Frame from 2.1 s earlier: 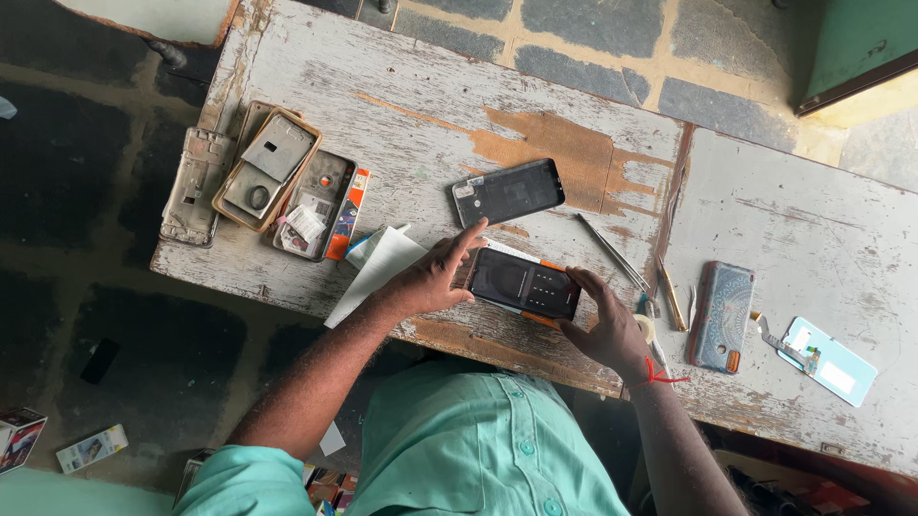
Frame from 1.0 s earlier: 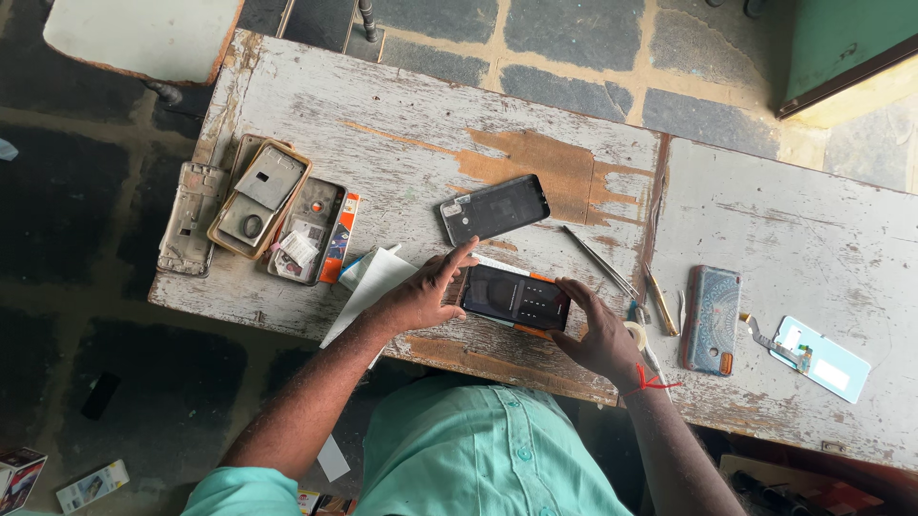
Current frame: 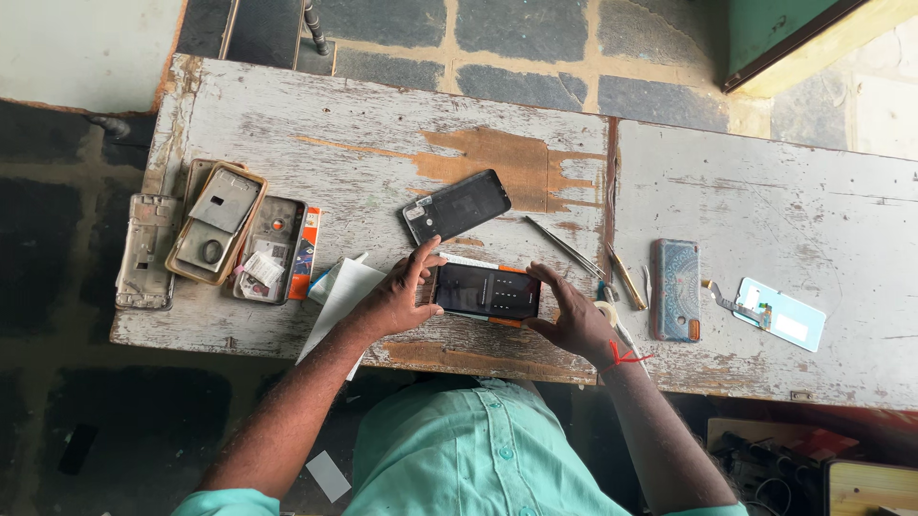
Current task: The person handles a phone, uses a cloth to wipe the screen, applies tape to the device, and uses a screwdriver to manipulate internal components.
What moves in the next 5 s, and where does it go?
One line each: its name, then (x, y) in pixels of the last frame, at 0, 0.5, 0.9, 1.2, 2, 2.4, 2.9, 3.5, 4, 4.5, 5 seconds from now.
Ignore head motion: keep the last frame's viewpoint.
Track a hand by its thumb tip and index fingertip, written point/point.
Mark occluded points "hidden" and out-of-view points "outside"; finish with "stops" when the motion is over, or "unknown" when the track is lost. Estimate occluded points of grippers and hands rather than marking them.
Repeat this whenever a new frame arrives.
right hand: (525, 328)/(536, 265) (526, 328)/(541, 262) (527, 329)/(544, 261) (525, 330)/(543, 262) (524, 328)/(547, 262) (525, 330)/(548, 263) (527, 331)/(550, 262) (540, 324)/(562, 260) (552, 308)/(542, 282) (524, 291)/(505, 267) (516, 252)/(514, 231)

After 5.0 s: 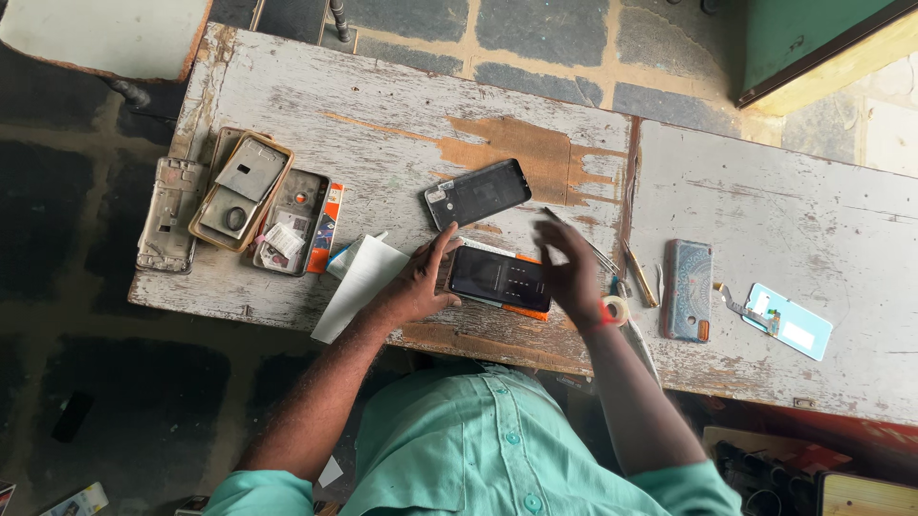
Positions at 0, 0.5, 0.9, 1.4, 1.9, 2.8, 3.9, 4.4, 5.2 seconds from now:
right hand: (536, 243)/(536, 222) (574, 306)/(578, 302) (549, 263)/(558, 265) (553, 276)/(568, 280) (553, 283)/(565, 288) (550, 300)/(562, 304) (528, 301)/(538, 305) (488, 292)/(493, 293) (539, 295)/(514, 289)

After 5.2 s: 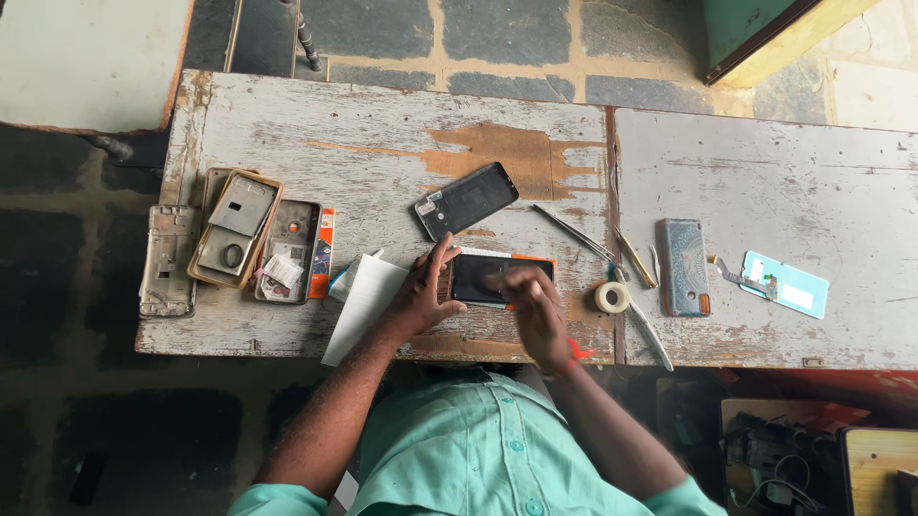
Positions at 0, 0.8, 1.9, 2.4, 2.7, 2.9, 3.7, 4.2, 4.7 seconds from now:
black smartphone: (501, 281) (494, 283) (503, 284) (500, 288) (501, 285) (504, 284) (498, 285) (506, 254) (512, 262)
black phone back cover: (465, 201) (465, 201) (465, 201) (460, 207) (472, 186) (490, 202) (502, 279) (519, 247) (525, 248)
left hand: (465, 311)/(445, 235) (462, 309)/(437, 238) (459, 309)/(441, 238) (473, 322)/(445, 238) (467, 298)/(431, 231) (470, 287)/(436, 230) (448, 289)/(428, 271) (464, 297)/(448, 281) (507, 265)/(499, 248)
right hand: (535, 289)/(510, 287) (555, 253)/(535, 243) (468, 292)/(456, 280) (488, 214)/(480, 211) (512, 184)/(506, 178) (524, 188)/(514, 181) (522, 314)/(506, 251) (539, 281)/(520, 251) (545, 273)/(516, 258)

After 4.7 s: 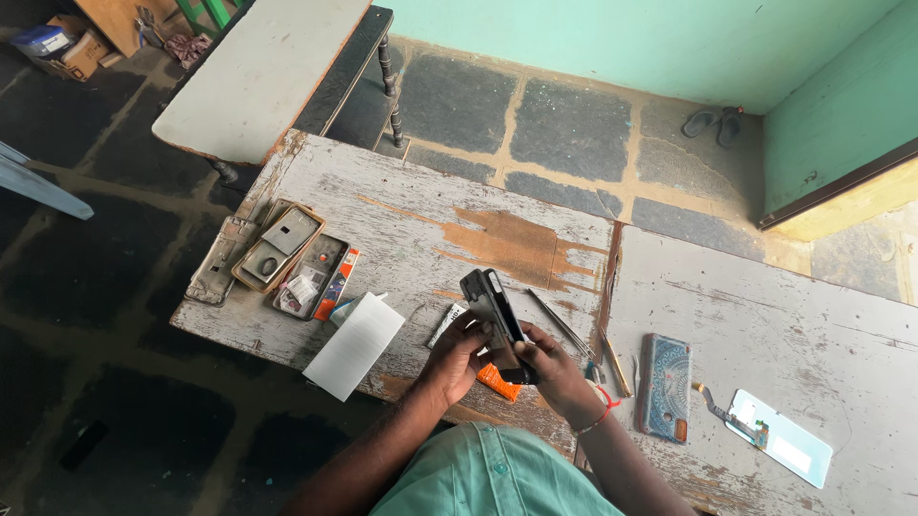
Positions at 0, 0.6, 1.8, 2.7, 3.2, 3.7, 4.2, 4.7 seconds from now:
black smartphone: (495, 330) (488, 335) (501, 337) (480, 331) (486, 341) (491, 341) (494, 339) (475, 318)
black phone back cover: (506, 318) (505, 322) hidden (483, 323) (485, 338) (491, 336) (495, 329) hidden
left hand: (487, 330)/(488, 314) (435, 313)/(488, 300) (465, 306)/(473, 294) (459, 331)/(445, 310) (475, 344)/(477, 328) (465, 345)/(470, 330) (465, 350)/(467, 334) (467, 331)/(472, 322)
right hand: (520, 347)/(504, 328) (495, 366)/(516, 318) (524, 377)/(525, 340) (522, 346)/(521, 325) (523, 353)/(517, 335) (543, 354)/(538, 331) (537, 354)/(536, 332) (495, 355)/(495, 339)

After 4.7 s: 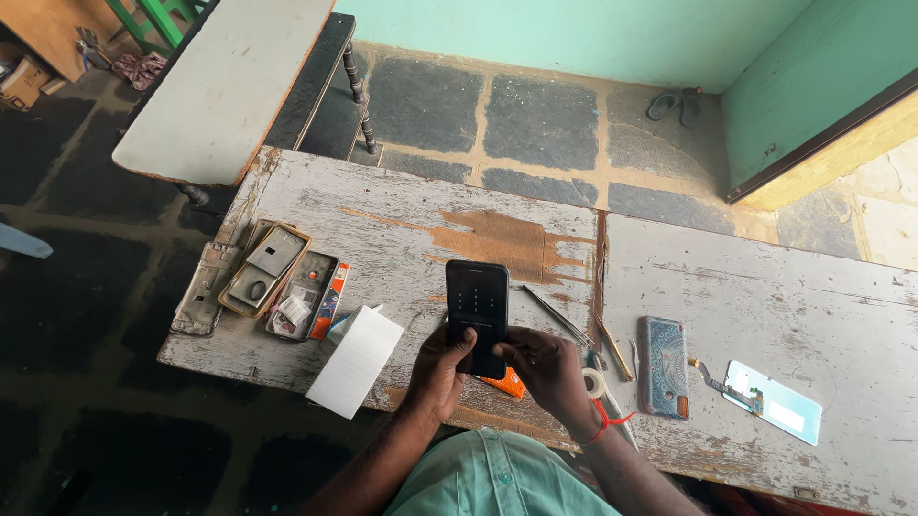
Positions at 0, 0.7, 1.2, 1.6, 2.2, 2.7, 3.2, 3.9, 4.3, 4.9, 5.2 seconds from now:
black smartphone: (476, 318) (492, 346) (478, 322) (483, 326) (482, 317) (488, 325) stops
left hand: (470, 333)/(473, 323) (470, 350)/(477, 327) (412, 297)/(457, 276) (418, 294)/(469, 276) (467, 335)/(469, 294) (468, 317)/(479, 308) (471, 317)/(482, 317) (476, 328)/(485, 315) (473, 325)/(479, 328) (471, 331)/(483, 302) (473, 331)/(484, 303)
right hand: (501, 353)/(498, 337) (551, 342)/(539, 317) (520, 373)/(509, 346) (510, 372)/(505, 350) (503, 346)/(490, 317) (507, 330)/(494, 321) (502, 329)/(493, 328) (504, 328)/(495, 329) (506, 331)/(497, 327) (510, 336)/(497, 320) (494, 336)/(493, 324)

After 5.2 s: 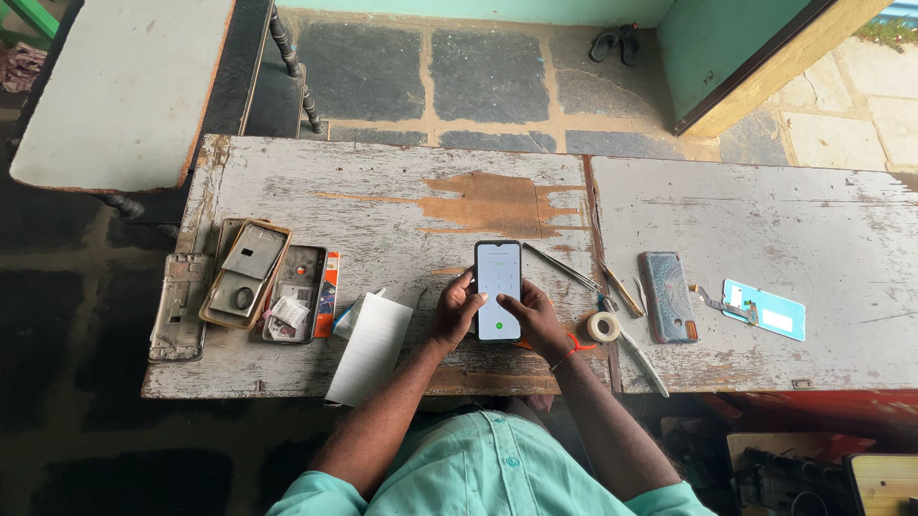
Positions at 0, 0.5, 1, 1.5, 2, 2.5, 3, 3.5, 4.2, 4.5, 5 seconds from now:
black smartphone: (498, 291) (499, 291) (499, 290) (489, 275) (488, 277) (491, 283) (493, 283) (502, 292) (498, 295) (484, 291) (492, 313)
black phone back cover: hidden hidden hidden hidden hidden hidden hidden hidden (497, 284) (484, 287) (493, 309)
left hand: (485, 296)/(487, 268) (487, 304)/(481, 263) (482, 298)/(483, 263) (443, 264)/(469, 255) (446, 264)/(469, 254) (465, 274)/(471, 259) (469, 273)/(474, 259) (459, 261)/(464, 252) (478, 282)/(485, 274) (460, 294)/(471, 286) (410, 317)/(398, 297)
right hand: (502, 298)/(497, 287) (502, 307)/(498, 286) (523, 298)/(502, 284) (507, 321)/(506, 264) (512, 315)/(508, 263) (520, 292)/(516, 274) (518, 288)/(508, 272) (528, 294)/(518, 278) (519, 294)/(509, 273) (504, 317)/(494, 292) (509, 331)/(509, 312)

